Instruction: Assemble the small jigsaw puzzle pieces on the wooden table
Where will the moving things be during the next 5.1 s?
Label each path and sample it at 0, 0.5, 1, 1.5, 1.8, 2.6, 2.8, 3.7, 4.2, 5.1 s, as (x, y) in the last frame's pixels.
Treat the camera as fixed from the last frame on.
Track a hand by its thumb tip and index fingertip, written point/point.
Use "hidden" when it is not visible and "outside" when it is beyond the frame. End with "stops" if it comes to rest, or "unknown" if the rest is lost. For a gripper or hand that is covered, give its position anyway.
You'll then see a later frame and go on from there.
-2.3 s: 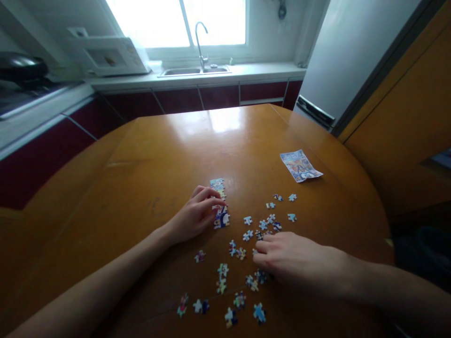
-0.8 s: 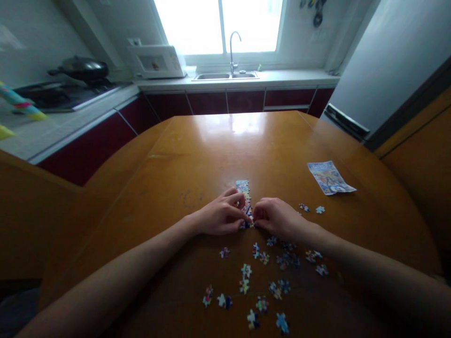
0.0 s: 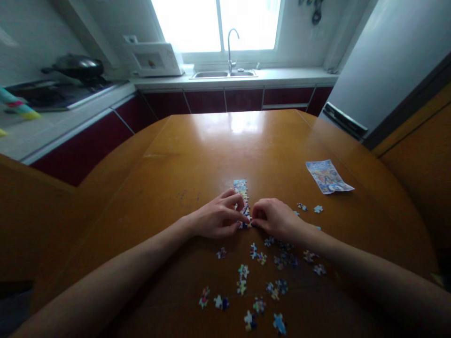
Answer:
left hand: (239, 225)/(252, 226) (240, 227)/(252, 227) (241, 222)/(249, 223) (243, 230)/(253, 227) (241, 216)/(247, 217) (243, 223)/(252, 221) (241, 212)/(246, 213) (241, 207)/(248, 207) stops
right hand: (255, 222)/(255, 224) (267, 207)/(258, 212) (264, 226)/(263, 236) (270, 215)/(261, 222) (289, 194)/(280, 198) (285, 199)/(277, 204) (289, 197)/(280, 201) (294, 195)/(286, 199) (298, 192)/(289, 195) (298, 189)/(290, 190)

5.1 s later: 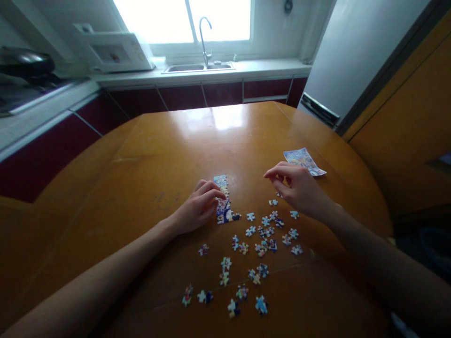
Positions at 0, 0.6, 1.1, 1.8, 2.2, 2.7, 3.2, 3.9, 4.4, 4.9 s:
right hand: (272, 179)/(265, 181) (277, 194)/(276, 197) (285, 176)/(284, 179) (283, 189)/(285, 193) (283, 188)/(284, 192) (267, 198)/(269, 202) (272, 189)/(273, 194) stops

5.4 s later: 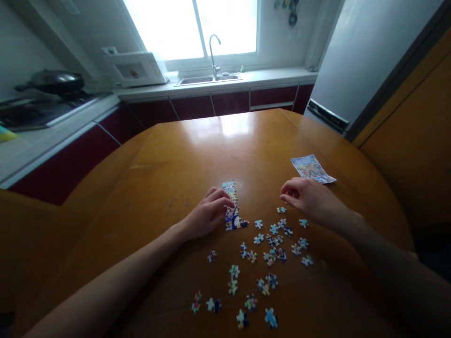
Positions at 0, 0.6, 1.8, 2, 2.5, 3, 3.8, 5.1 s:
right hand: (282, 197)/(283, 200) (282, 197)/(283, 199) (282, 198)/(283, 200) (283, 197)/(284, 199) (284, 195)/(284, 197) (284, 193)/(285, 195) (291, 183)/(291, 186) (294, 180)/(294, 183)

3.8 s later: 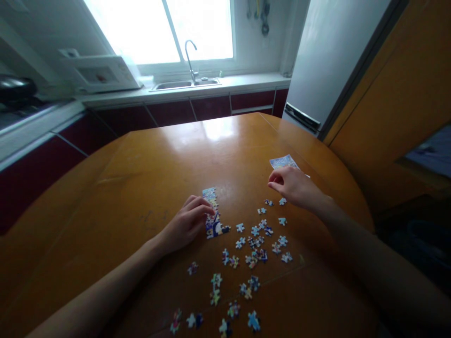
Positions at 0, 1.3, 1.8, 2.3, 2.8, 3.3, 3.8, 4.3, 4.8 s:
right hand: (269, 185)/(269, 187) (271, 182)/(272, 184) (278, 170)/(277, 172) (287, 152)/(284, 153) (290, 148)/(283, 147) (285, 152)/(278, 155) (283, 153)/(278, 158) (280, 156)/(276, 160) (275, 161)/(272, 166)

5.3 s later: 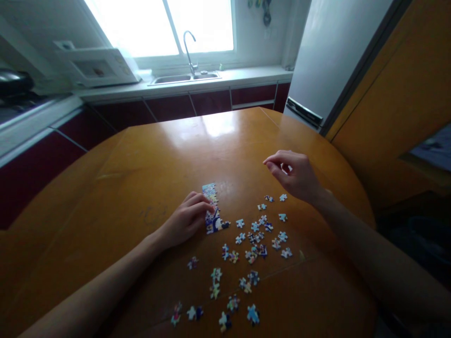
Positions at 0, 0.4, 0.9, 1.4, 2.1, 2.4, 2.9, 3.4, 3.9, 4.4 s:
left hand: (208, 213)/(215, 214) (208, 213)/(216, 214) (208, 213)/(215, 214) (209, 213)/(216, 216) (209, 216)/(218, 219) (210, 220)/(221, 227) (209, 219)/(221, 225) (206, 215)/(217, 215) stops
right hand: (269, 165)/(266, 170) (252, 196)/(248, 197) (256, 216)/(253, 224) (255, 213)/(253, 219) (254, 215)/(252, 222) (253, 216)/(253, 222) (251, 218)/(251, 225) (251, 217)/(253, 224) (251, 218)/(252, 224) (256, 206)/(252, 210)

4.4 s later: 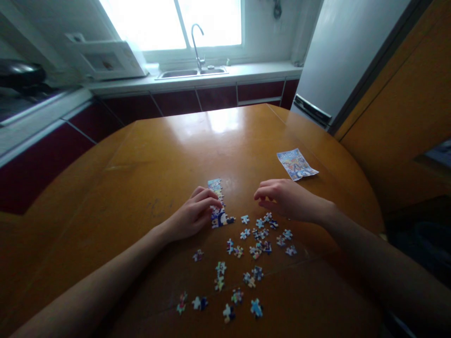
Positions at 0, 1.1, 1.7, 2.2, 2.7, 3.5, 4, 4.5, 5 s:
light blue puzzle piece: (256, 308) hidden hidden (241, 214) (239, 209) (228, 216) stops
left hand: (213, 209)/(223, 210) (214, 211)/(223, 211) (213, 211)/(223, 212) (214, 215)/(224, 215) (214, 224)/(227, 225) (217, 224)/(227, 225) (218, 224)/(230, 223) (217, 221)/(229, 219) (214, 210)/(221, 211)
right hand: (261, 203)/(257, 206) (258, 314)/(260, 312) (254, 312)/(253, 313) (242, 216)/(239, 217) (240, 207)/(239, 207) (230, 212)/(227, 215) (231, 213)/(230, 215) (231, 213)/(230, 214) (241, 199)/(235, 200)

